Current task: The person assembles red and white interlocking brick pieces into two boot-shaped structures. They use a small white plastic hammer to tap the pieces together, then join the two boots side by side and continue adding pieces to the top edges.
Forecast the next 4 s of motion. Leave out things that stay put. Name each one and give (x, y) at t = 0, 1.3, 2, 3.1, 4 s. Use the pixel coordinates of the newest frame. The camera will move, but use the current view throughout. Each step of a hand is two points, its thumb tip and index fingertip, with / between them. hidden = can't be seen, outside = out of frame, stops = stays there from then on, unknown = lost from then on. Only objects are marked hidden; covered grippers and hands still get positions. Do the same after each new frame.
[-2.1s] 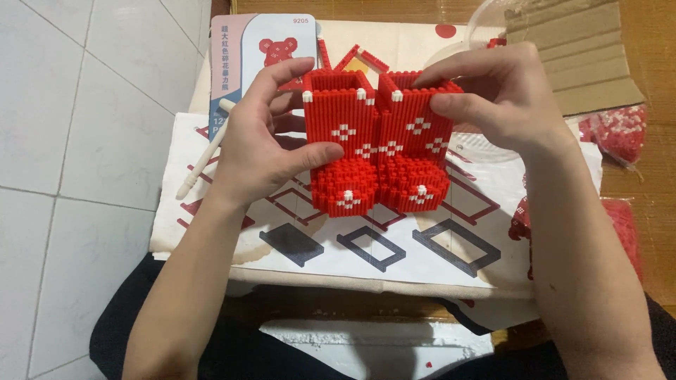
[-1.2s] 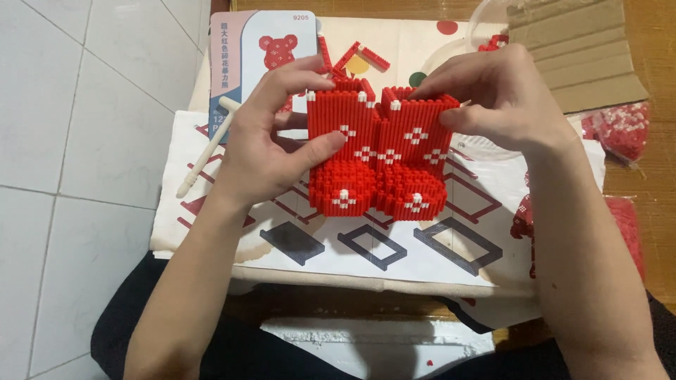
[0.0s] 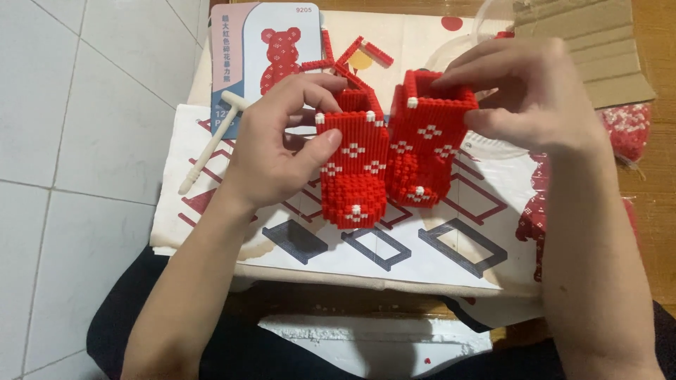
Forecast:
red brick boot with white flowers: (353, 158) (398, 220) (400, 190) (399, 193) (529, 28)
left hand: (343, 134)/(337, 105) (354, 231)/(351, 171) (361, 291)/(357, 127) (336, 301)/(356, 128) (335, 125)/(339, 111)
right hand: (465, 112)/(440, 84) (447, 309)/(365, 166) (384, 238)/(438, 169) (410, 210)/(429, 170) (522, 60)/outside

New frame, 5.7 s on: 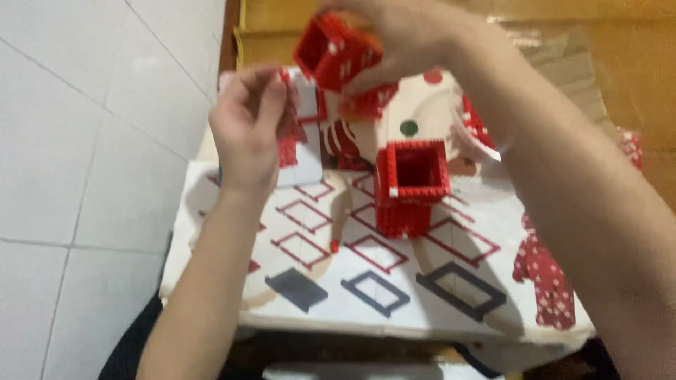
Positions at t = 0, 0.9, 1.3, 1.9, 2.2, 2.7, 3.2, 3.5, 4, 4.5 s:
red brick boot with white flowers: (346, 63) (434, 67) (484, 70) (386, 158) (370, 167) (433, 85) (405, 113) (384, 109) (390, 105) hidden
red brick boot with white flowers: (410, 187) (410, 187) (378, 170) (236, 98) (245, 99) (235, 99) (240, 102) (235, 102) (253, 102) (402, 91)
product card with red bear picture: (290, 142) (290, 142) (290, 142) (290, 142) (290, 142) (290, 142) (290, 142) (290, 142) (290, 142) (246, 105)
left hand: (277, 85)/(280, 72) (377, 145)/(388, 104) (374, 189)/(372, 139) (267, 147)/(287, 99) (271, 150)/(286, 103) (270, 187)/(277, 158) (268, 188)/(271, 161) (269, 190)/(271, 162) (277, 137)/(277, 88) (372, 127)/(378, 13)

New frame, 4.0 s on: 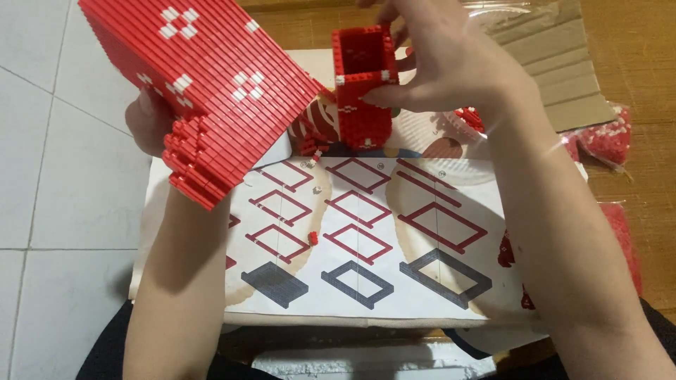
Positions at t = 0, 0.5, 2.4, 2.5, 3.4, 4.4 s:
red brick boot with white flowers: (364, 89) hidden (364, 99) (364, 99) (357, 107) (355, 106)
red brick boot with white flowers: (203, 90) (375, 72) (406, 133) stops
product card with red bear picture: (275, 151) (178, 96) (202, 112) stops
small red brick piece: hidden hidden (281, 3) (313, 40) (340, 46) (338, 61)
left hand: (239, 130)/(232, 72) (339, 117)/outside (290, 36)/(305, 29) (310, 59)/(348, 15) (324, 60)/(337, 45) (330, 67)/(338, 53)
right hand: (373, 99)/(379, 26) (444, 99)/(464, 4) unknown

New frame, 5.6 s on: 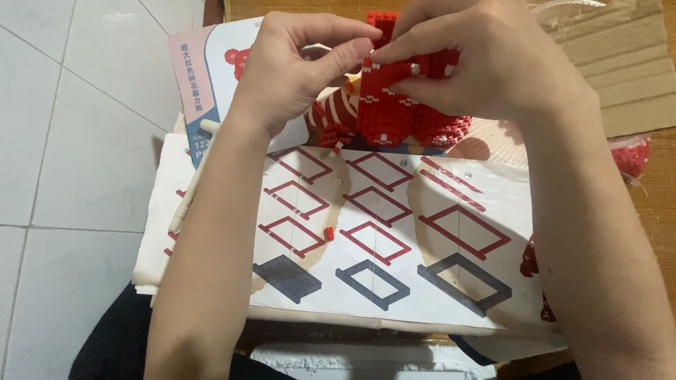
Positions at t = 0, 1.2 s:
left hand: (371, 45)/(376, 37) (329, 53)/(375, 34)
right hand: (404, 74)/(382, 59) (370, 59)/(370, 58)

